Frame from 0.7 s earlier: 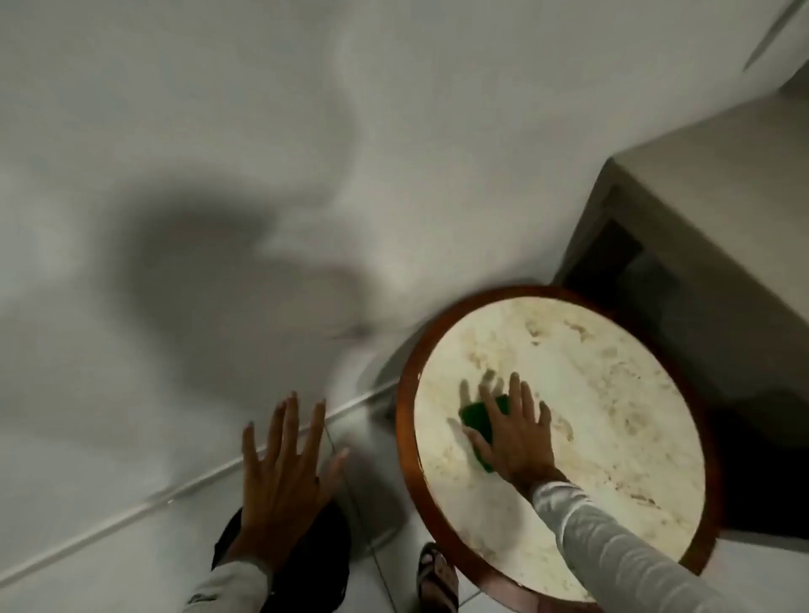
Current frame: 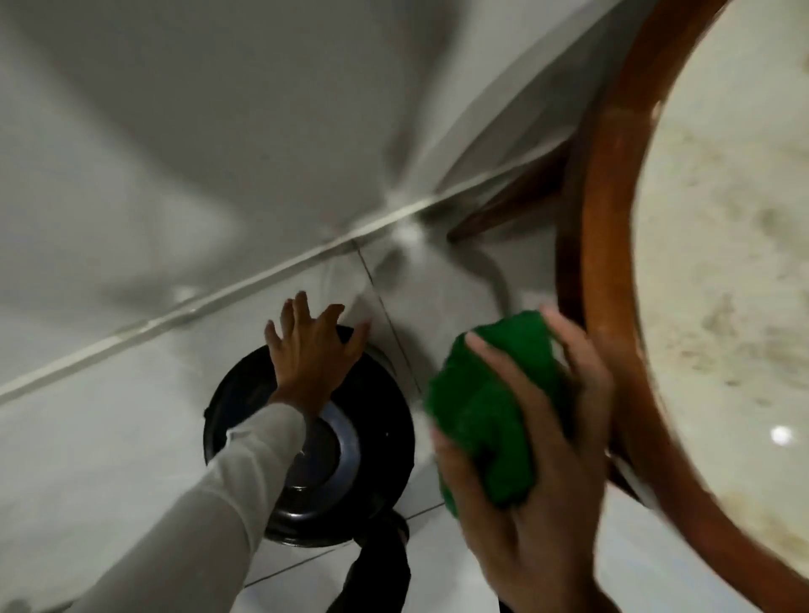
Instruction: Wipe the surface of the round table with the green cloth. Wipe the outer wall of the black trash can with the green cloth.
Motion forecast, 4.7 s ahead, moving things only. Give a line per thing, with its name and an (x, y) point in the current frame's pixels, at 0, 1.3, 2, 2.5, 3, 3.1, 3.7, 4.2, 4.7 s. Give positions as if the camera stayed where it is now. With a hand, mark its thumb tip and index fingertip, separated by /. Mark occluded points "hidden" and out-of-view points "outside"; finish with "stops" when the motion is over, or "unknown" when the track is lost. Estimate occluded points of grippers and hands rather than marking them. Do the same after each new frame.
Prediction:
green cloth: (496, 407) (266, 491) (273, 505) (298, 484) (335, 483) (329, 490) (341, 462) (353, 450) (370, 461)
black trash can: (310, 439) (251, 532) (245, 535) (246, 535) (268, 562) (263, 564) (282, 567) (299, 568) (304, 589)
left hand: (366, 326)/(341, 313) (166, 542)/(153, 502) (105, 570)/(113, 533) (115, 580)/(140, 559) (289, 579)/(269, 528) (267, 573)/(229, 524) (238, 584)/(198, 540) (220, 575)/(203, 532) (284, 586)/(280, 530)
right hand: (436, 428)/(461, 347) (257, 507)/(246, 481) (264, 524)/(250, 499) (289, 492)/(290, 463) (324, 495)/(314, 471) (322, 501)/(319, 474) (328, 475)/(322, 454) (353, 461)/(339, 441) (365, 458)/(364, 447)

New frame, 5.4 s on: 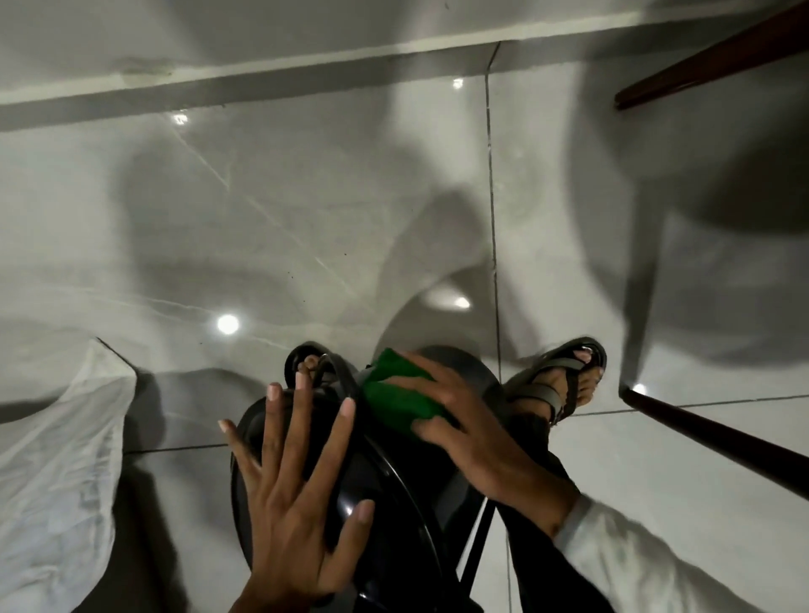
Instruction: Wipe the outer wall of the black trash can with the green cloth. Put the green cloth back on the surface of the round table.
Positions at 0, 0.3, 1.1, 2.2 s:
green cloth: (404, 392) (387, 348) (478, 420) hidden
left hand: (365, 468)/(342, 378) (372, 464)/(359, 381) (381, 391)/(363, 355) unknown
right hand: (403, 430)/(371, 382) (388, 344)/(376, 340) (473, 477)/(454, 414) unknown

